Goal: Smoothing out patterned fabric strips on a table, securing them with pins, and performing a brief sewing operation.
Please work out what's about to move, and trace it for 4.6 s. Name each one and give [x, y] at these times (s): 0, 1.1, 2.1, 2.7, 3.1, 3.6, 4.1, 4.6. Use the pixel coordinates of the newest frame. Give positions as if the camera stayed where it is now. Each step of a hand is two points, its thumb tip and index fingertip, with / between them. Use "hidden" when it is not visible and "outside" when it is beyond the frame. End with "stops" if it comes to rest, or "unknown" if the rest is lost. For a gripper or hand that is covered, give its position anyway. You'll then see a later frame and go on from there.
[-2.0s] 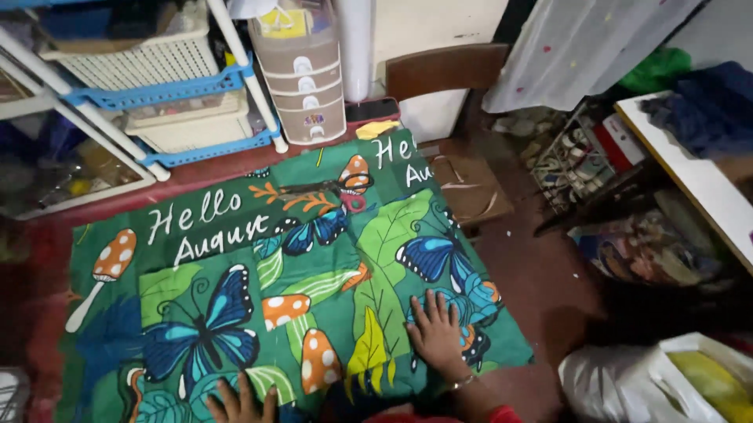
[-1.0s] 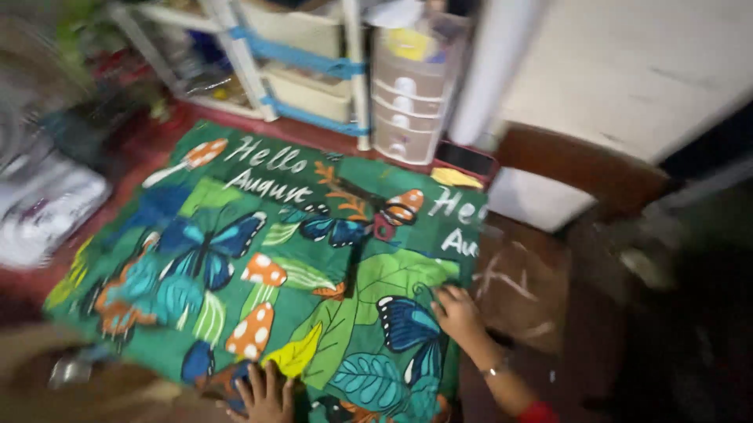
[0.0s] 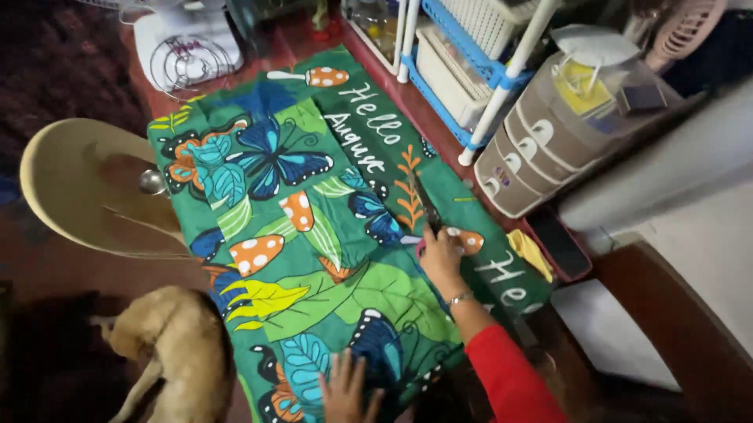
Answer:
large green butterfly-print fabric: [324, 241] [328, 248] [347, 242] [347, 242] [347, 242] [350, 244] [334, 267] [288, 300]
small green patterned fabric piece: [338, 223] [338, 223] [460, 157] [472, 178] stops
scissors with pink and black handles: [428, 217] [468, 182] [484, 224] stops
left hand: [382, 384]/[358, 353] [269, 376]/[237, 383] [402, 365]/[378, 337] [412, 378]/[393, 349] [411, 373]/[391, 345] [408, 391]/[386, 357] [355, 386]/[342, 359] outside/[292, 380]
right hand: [428, 250]/[427, 222] [484, 212]/[474, 196] [504, 183]/[495, 175] [360, 262]/[354, 253] [342, 258]/[340, 258] [388, 221]/[387, 210] [384, 296]/[379, 290] [370, 361]/[369, 368]

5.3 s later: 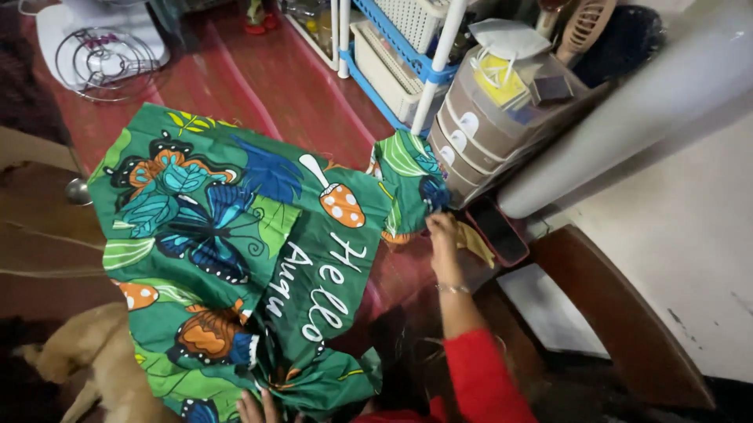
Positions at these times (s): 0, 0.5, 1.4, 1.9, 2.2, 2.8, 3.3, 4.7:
large green butterfly-print fabric: hidden hidden [237, 285] [225, 324] [200, 337] outside outside outside
small green patterned fabric piece: [408, 186] [397, 177] [382, 194] stops
right hand: [430, 216]/[430, 217] [364, 165]/[364, 163] [410, 258]/[405, 248] [302, 256]/[300, 253] [238, 247]/[236, 240] outside outside outside

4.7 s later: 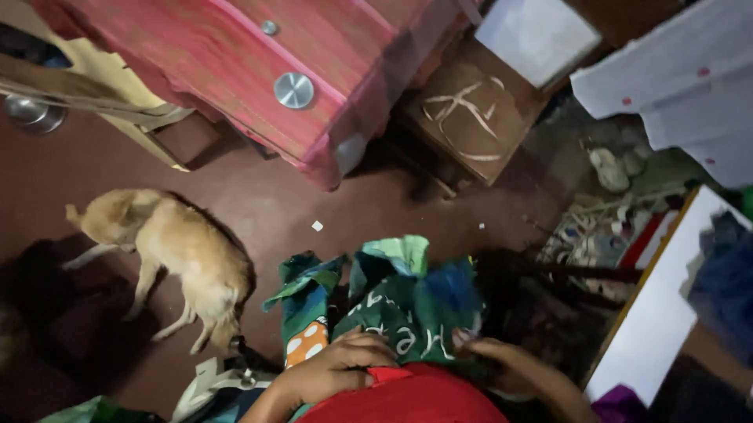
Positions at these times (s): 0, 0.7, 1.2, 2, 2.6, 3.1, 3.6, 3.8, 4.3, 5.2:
large green butterfly-print fabric: [382, 311] [338, 316] [331, 324] [343, 299] [340, 298] [340, 297] [334, 323] [337, 318] [346, 327] [327, 338]
left hand: [379, 380]/[400, 368] [361, 351]/[364, 337] [306, 388]/[299, 358] [289, 396]/[296, 358] [414, 346]/[422, 300] [409, 364]/[423, 346] [424, 383]/[433, 379] [412, 389]/[429, 386] [396, 394]/[422, 390] [403, 409]/[429, 398]
right hand: [470, 374]/[460, 359] [395, 359]/[388, 356] [388, 334]/[374, 344] [421, 290]/[427, 300] [440, 321]/[428, 333] [461, 315]/[427, 311] [466, 312]/[437, 299] [448, 253]/[461, 235] [434, 307]/[418, 316] [355, 308]/[364, 287]

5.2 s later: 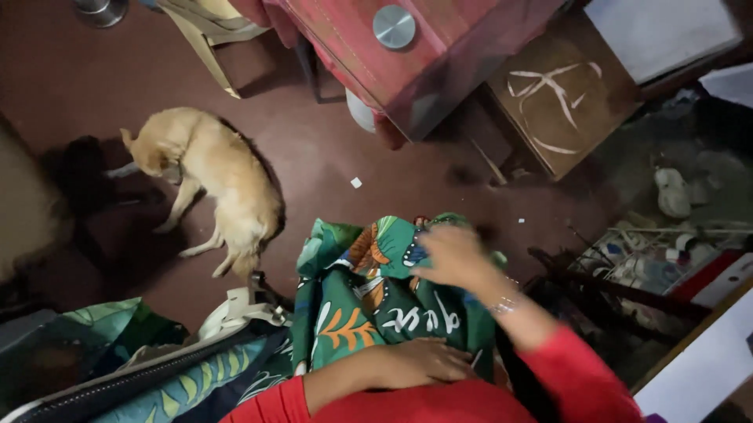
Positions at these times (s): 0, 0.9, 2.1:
left hand: [459, 390]/[482, 386] [458, 372]/[482, 373] [436, 325]/[434, 329]
right hand: [413, 277]/[424, 257] [406, 304]/[394, 301] [429, 266]/[419, 252]

